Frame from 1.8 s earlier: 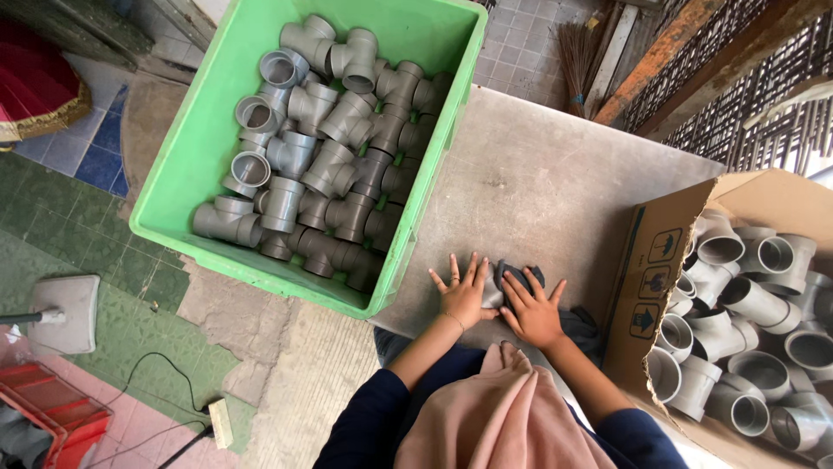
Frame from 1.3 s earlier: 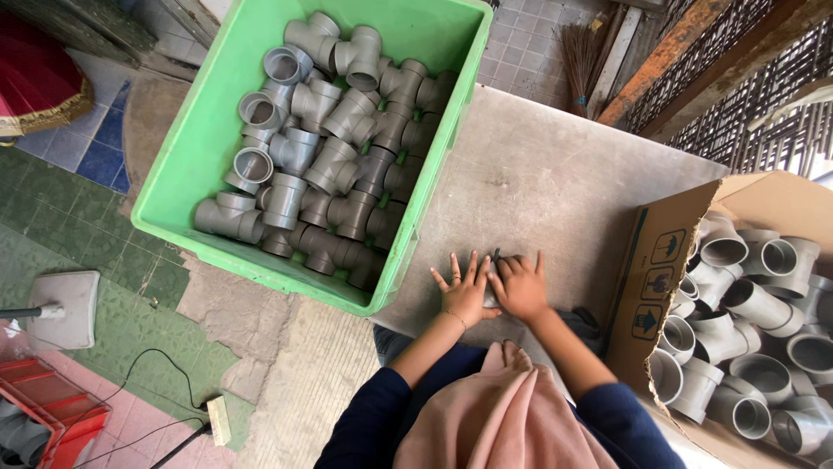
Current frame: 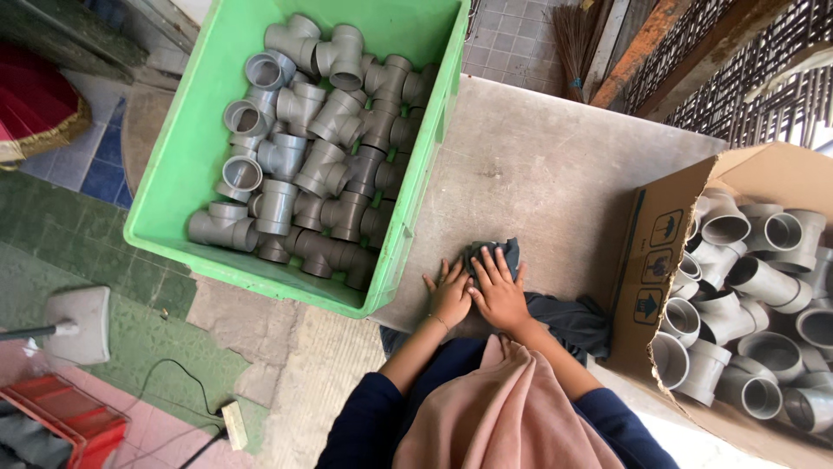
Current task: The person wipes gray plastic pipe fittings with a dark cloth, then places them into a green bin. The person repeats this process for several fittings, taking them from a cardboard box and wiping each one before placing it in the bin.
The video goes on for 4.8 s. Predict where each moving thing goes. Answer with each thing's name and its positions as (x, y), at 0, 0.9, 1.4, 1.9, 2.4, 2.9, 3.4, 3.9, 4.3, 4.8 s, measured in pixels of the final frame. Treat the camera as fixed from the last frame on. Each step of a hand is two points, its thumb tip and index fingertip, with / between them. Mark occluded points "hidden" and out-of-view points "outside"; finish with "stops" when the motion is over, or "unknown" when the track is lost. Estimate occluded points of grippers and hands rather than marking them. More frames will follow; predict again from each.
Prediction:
dark cloth: (553, 313) (570, 316) (574, 316) (559, 316) (575, 306) (565, 315) (574, 312) (557, 303) stops
gray plastic tee fitting: (482, 267) (486, 278) (486, 280) (497, 274) (504, 279) (501, 274) (495, 274) (477, 271) (323, 217) (311, 224)
left hand: (471, 283)/(473, 264) (490, 314)/(475, 248) (497, 315)/(476, 248) (496, 316)/(480, 247) (507, 315)/(486, 250) (501, 302)/(485, 246) (499, 306)/(471, 253) (474, 316)/(455, 245) (294, 263)/(295, 171) (293, 255)/(314, 195)
right hand: (468, 288)/(471, 259) (478, 247)/(499, 237) (474, 256)/(495, 225) (503, 320)/(502, 291) (559, 300)/(549, 271) (503, 293)/(520, 262) (531, 330)/(523, 312) (497, 283)/(503, 233) (343, 241)/(366, 188) (290, 227)/(327, 205)

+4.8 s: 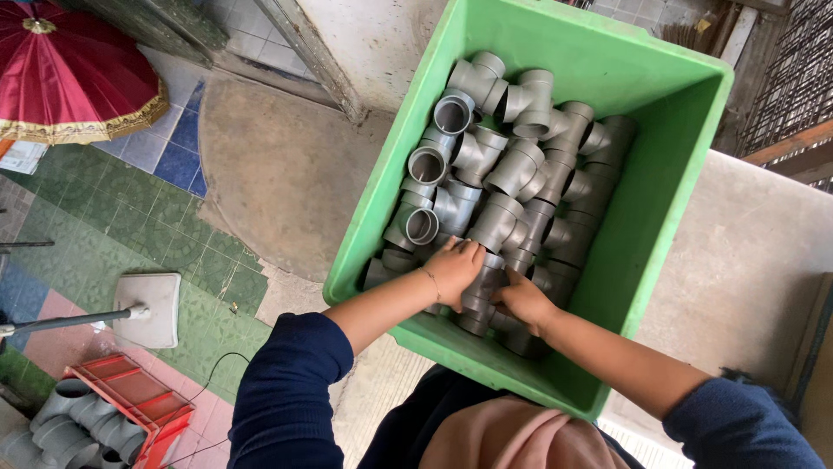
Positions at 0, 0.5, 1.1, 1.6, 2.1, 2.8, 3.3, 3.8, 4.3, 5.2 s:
gray plastic tee fitting: outside outside outside outside outside outside outside outside outside (753, 346)
left hand: (456, 312)/(483, 249) (473, 268)/(481, 245) (468, 313)/(493, 248) (471, 310)/(494, 249) (480, 295)/(493, 201) (820, 456)/outside outside outside outside (792, 396)/(799, 321)
right hand: (480, 295)/(503, 266) (483, 286)/(504, 262) (492, 288)/(529, 238) (485, 290)/(522, 237) (531, 254)/(574, 208) outside outside outside outside (796, 422)/outside

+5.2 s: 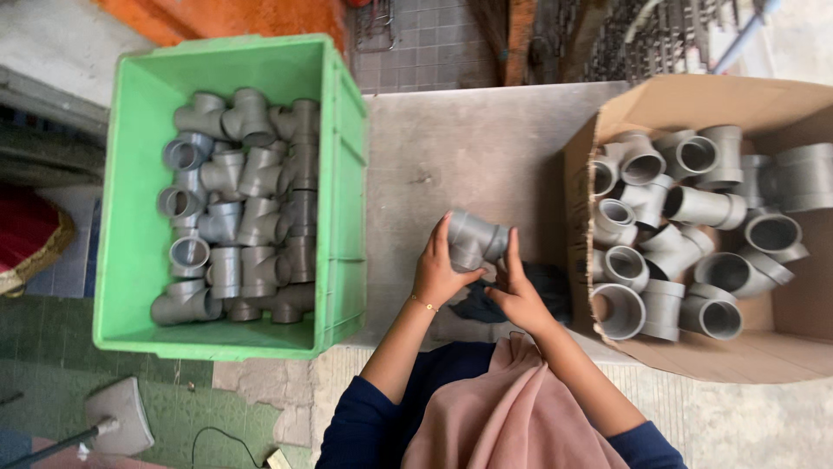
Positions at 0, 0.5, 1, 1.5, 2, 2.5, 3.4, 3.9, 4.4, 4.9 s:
dark cloth: (508, 297) (530, 293) (514, 290) (518, 284) (506, 285) (504, 286) (501, 286) (507, 285) stops
gray plastic tee fitting: (475, 242) (433, 281) (436, 282) (436, 279) (426, 278) (424, 278) (432, 279) (428, 280) (435, 284) (447, 277)
left hand: (483, 271)/(447, 211) (442, 310)/(412, 256) (441, 310)/(417, 259) (441, 307)/(411, 254) (440, 308)/(401, 257) (440, 311)/(411, 257) (437, 310)/(415, 266) (440, 309)/(413, 264) (436, 314)/(420, 263) (431, 293)/(429, 268)
right hand: (480, 291)/(512, 224) (495, 303)/(478, 287) (441, 261)/(448, 262) (453, 268)/(450, 258) (419, 267)/(423, 244) (422, 278)/(418, 251) (433, 301)/(433, 268) (414, 276)/(426, 249) (430, 264)/(443, 256) (463, 267)/(466, 252)

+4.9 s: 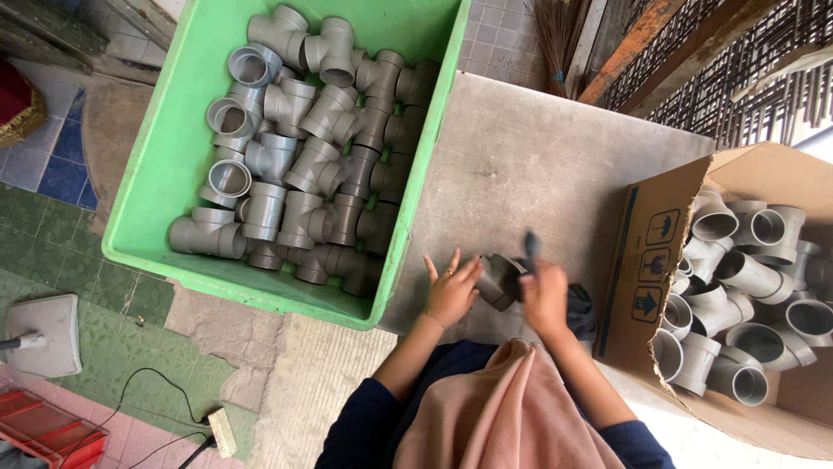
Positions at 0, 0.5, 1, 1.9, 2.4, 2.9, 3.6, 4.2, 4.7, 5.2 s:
dark cloth: (570, 302) (566, 300) (560, 302) (551, 304) (557, 314) (558, 312) stops
gray plastic tee fitting: (497, 280) (492, 284) (485, 281) (494, 287) (474, 295) (477, 287) (491, 289) (491, 283) stops
left hand: (476, 292)/(481, 267) (495, 304)/(480, 262) (498, 314)/(480, 269) (490, 264)/(477, 289) (485, 333)/(469, 257) (482, 320)/(471, 254) (489, 321)/(478, 256) stops
right hand: (524, 275)/(529, 261) (472, 253)/(486, 259) (473, 271)/(485, 243) (539, 297)/(541, 289) (483, 304)/(479, 292) (490, 292)/(478, 264) (487, 258)/(500, 262) (501, 306)/(504, 272) (498, 317)/(503, 284) (484, 273)/(498, 254)

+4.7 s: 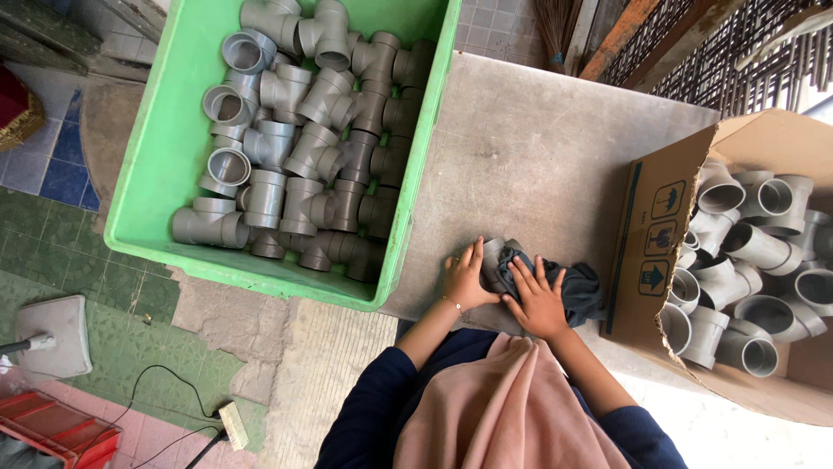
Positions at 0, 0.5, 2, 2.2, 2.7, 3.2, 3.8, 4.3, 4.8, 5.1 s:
left hand: (496, 300)/(481, 235) (496, 300)/(480, 238) (498, 293)/(481, 229) (503, 293)/(480, 229) (503, 317)/(478, 257) (494, 290)/(517, 234) (491, 285)/(501, 228) (486, 287)/(498, 228) (489, 290)/(488, 229) (482, 296)/(457, 238)
right hand: (503, 297)/(507, 263) (487, 254)/(501, 234) (508, 286)/(523, 263) (511, 280)/(521, 259) (570, 286)/(563, 259) (503, 283)/(519, 253) (503, 279)/(516, 250) (506, 288)/(520, 258) (505, 303)/(498, 279) (531, 306)/(528, 290)

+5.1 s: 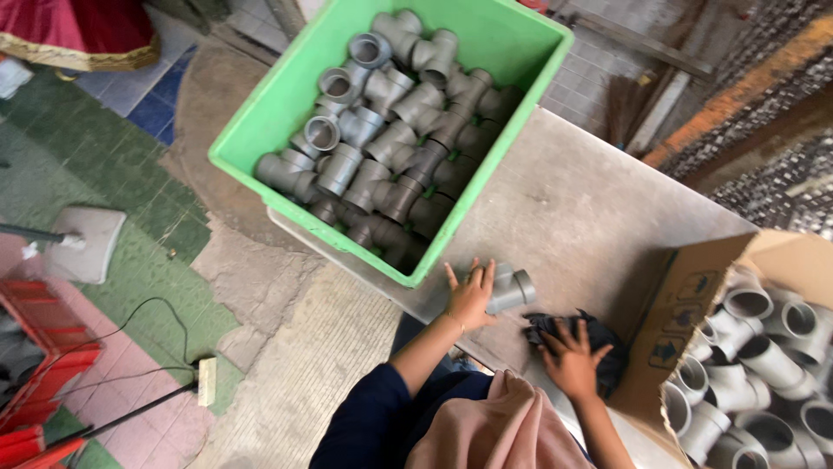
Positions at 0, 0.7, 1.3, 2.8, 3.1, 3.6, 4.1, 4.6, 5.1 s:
dark cloth: (583, 343) (564, 327) stops
gray plastic tee fitting: (508, 289) (368, 192) (336, 205) (334, 205) (334, 207) (337, 213) (343, 216) (343, 216) hidden
left hand: (496, 323)/(492, 261) (341, 226)/(371, 152) (324, 201)/(340, 201) (312, 220)/(357, 164) (323, 210)/(359, 165) (333, 217)/(379, 161) (367, 209)/(412, 145) (596, 320)/(692, 290) (783, 443)/outside
right hand: (539, 349)/(540, 334) (382, 219)/(399, 169) (339, 235)/(360, 210) (346, 195)/(396, 183) (348, 206)/(397, 183) (354, 206)/(393, 171) (373, 179)/(414, 148) (629, 317)/(699, 289) (815, 468)/outside

